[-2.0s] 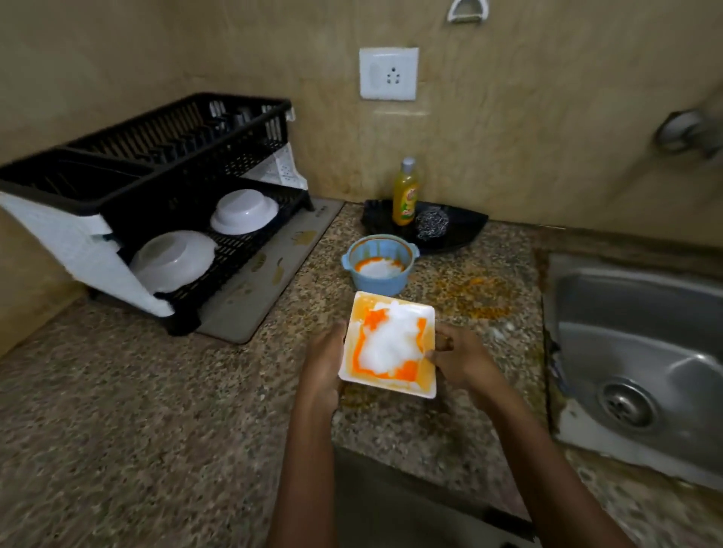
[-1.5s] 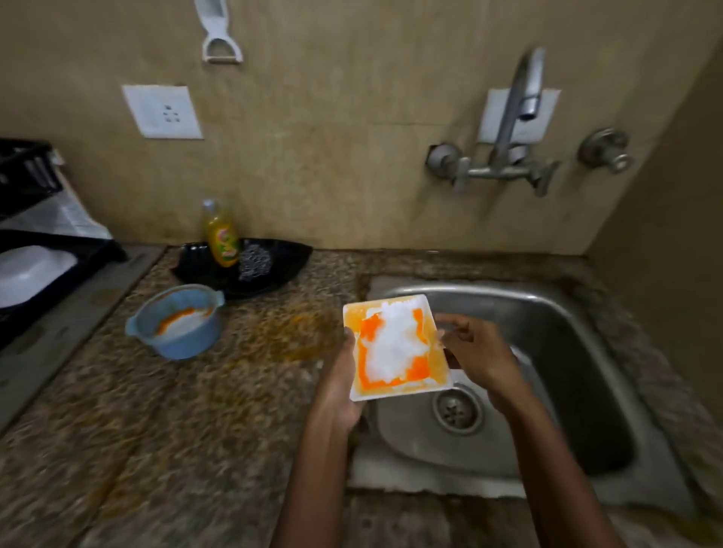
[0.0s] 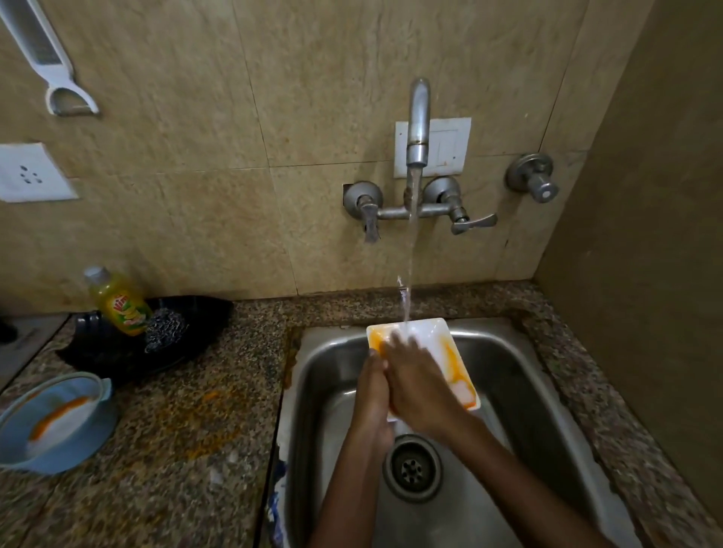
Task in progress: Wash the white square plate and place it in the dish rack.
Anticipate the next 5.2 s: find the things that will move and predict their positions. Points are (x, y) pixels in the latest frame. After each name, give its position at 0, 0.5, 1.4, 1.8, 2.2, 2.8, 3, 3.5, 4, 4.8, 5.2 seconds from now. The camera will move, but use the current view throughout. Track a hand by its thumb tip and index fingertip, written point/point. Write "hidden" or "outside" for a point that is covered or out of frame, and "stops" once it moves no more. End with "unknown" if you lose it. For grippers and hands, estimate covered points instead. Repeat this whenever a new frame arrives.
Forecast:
white square plate: (424, 366) (392, 363) (400, 363) (405, 370) (417, 364) (390, 344) (384, 346) (404, 383) (429, 378) (386, 379) (403, 355)
left hand: (379, 350)/(404, 354) (355, 347)/(380, 357) (361, 350)/(381, 353) (366, 359)/(390, 359) (382, 360)/(410, 358) (360, 326)/(377, 337) (360, 329)/(368, 340) (373, 362)/(395, 366) (384, 361)/(414, 369) (349, 357)/(365, 361) (368, 355)/(384, 350)
right hand: (384, 373)/(384, 338) (390, 402)/(383, 369) (408, 463)/(380, 402) (412, 431)/(407, 396) (420, 383)/(427, 345) (407, 417)/(392, 383) (401, 432)/(385, 391) (408, 379)/(423, 339) (390, 407)/(390, 357) (405, 429)/(407, 398) (415, 407)/(401, 379)

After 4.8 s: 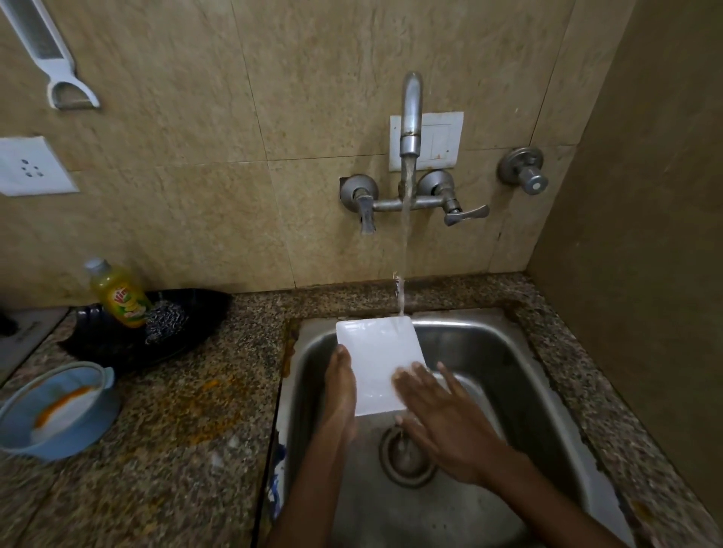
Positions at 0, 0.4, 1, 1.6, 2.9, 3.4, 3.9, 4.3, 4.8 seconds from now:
white square plate: (382, 365) (398, 342) (387, 334) (377, 352) (370, 365) (375, 349) (379, 357) (378, 359) (383, 354)
left hand: (346, 345)/(362, 349) (364, 341)/(380, 337) (359, 341)/(369, 333) (340, 328)/(357, 331) (349, 337)/(364, 351) (347, 345)/(370, 347) (350, 344)/(372, 349) (343, 334)/(373, 344) (346, 338)/(379, 344)
right hand: (400, 412)/(403, 383) (410, 391)/(397, 365) (397, 421)/(371, 366) (431, 389)/(403, 361) (424, 395)/(399, 372) (395, 416)/(372, 380) (431, 425)/(414, 356) (425, 404)/(404, 368) (393, 387)/(390, 363)

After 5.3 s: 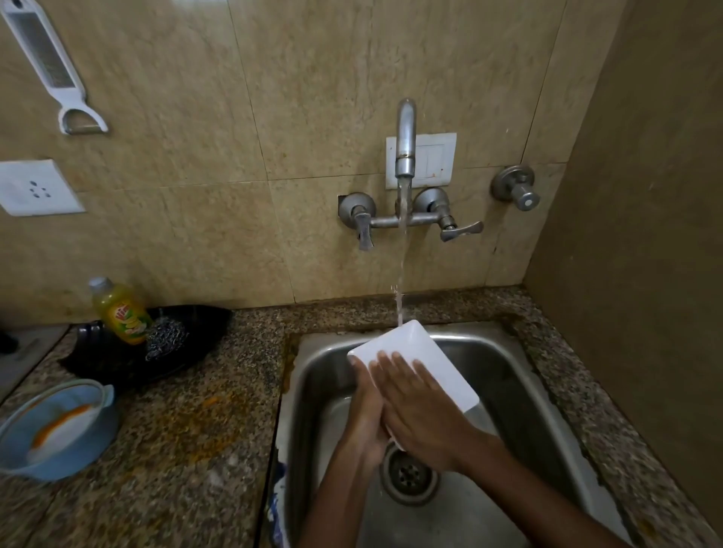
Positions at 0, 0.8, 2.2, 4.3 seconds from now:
white square plate: (413, 381) (399, 381) (408, 374) (389, 385)
left hand: (361, 363)/(387, 358) (357, 369)/(389, 367) (356, 339)/(393, 355) (381, 320)/(408, 336)
right hand: (384, 406)/(371, 358) (387, 437)/(370, 384) (416, 441)/(386, 426) (372, 339)/(372, 307)

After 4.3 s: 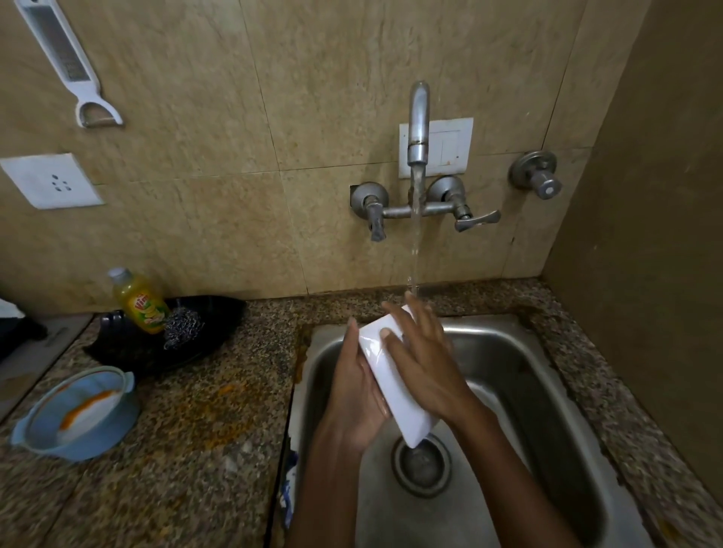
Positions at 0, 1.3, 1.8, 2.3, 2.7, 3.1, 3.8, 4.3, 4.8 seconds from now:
white square plate: (400, 377) (388, 336) (415, 364) (408, 343) (393, 335) (414, 320) (408, 338) (416, 346) (417, 351)
left hand: (391, 312)/(419, 329) (379, 326)/(397, 329) (397, 315)/(415, 332) (371, 329)/(397, 327) (356, 319)/(384, 327) (375, 294)/(357, 301) (427, 270)/(419, 281) (372, 283)/(382, 294) (383, 294)/(398, 310)
right hand: (383, 331)/(383, 299) (391, 311)/(395, 287) (403, 296)/(399, 317) (387, 307)/(389, 281) (414, 316)/(429, 284) (450, 324)/(440, 318) (452, 307)/(436, 308) (407, 275)/(409, 284) (434, 289)/(427, 295)

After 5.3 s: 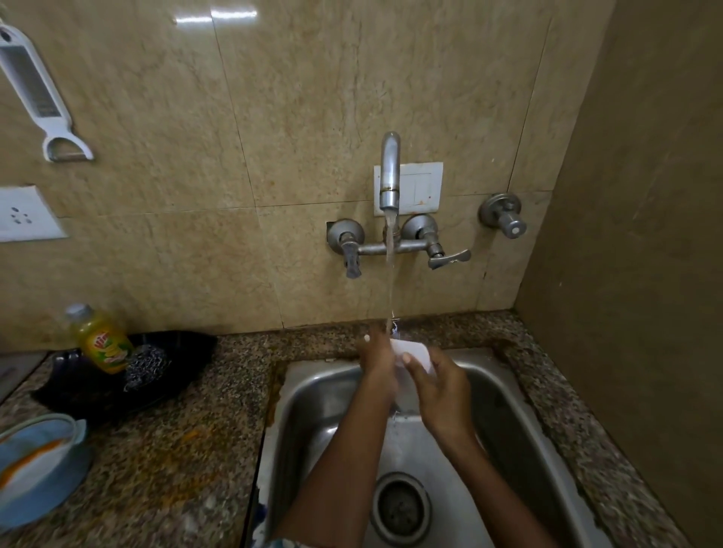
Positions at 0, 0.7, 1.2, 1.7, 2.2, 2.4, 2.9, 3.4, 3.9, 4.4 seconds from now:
white square plate: (407, 355) (404, 376) (378, 376) (399, 386) (397, 384) (413, 374) (413, 367) (377, 386) (405, 374) (403, 420)
left hand: (380, 324)/(395, 339) (360, 362)/(373, 350) (344, 358)/(352, 346) (362, 368)/(373, 352) (359, 367)/(377, 360) (370, 346)/(397, 350) (375, 327)/(407, 338) (350, 335)/(360, 359) (368, 333)/(398, 351) (392, 386)/(390, 387)
right hand: (408, 353)/(406, 346) (352, 403)/(355, 365) (390, 415)/(371, 373) (380, 408)/(381, 359) (373, 451)/(361, 401) (397, 429)/(364, 392) (414, 304)/(406, 307) (366, 310)/(369, 327) (380, 373)/(381, 375) (429, 325)/(435, 326)

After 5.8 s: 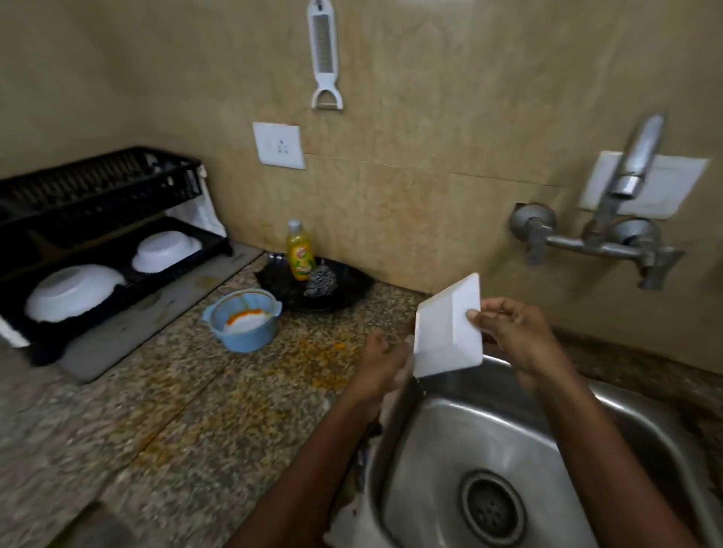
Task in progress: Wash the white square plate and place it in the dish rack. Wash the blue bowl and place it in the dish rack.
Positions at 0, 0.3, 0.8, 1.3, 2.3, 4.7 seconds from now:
white square plate: (448, 328) (302, 258) (110, 148) (115, 164) (107, 166) hidden
blue plastic bowl: (243, 320) (243, 320) (243, 320) (244, 319) (246, 318) (522, 373)
left hand: (414, 336)/(395, 333) (278, 278)/(282, 276) (94, 158)/(93, 158) (77, 152)/(86, 156) (231, 304)/(241, 314) (497, 336)/(516, 357)
right hand: (468, 313)/(469, 308) (323, 250)/(325, 245) (122, 151)/(130, 146) (129, 166)/(129, 164) (251, 318)/(274, 321) (510, 430)/(499, 386)

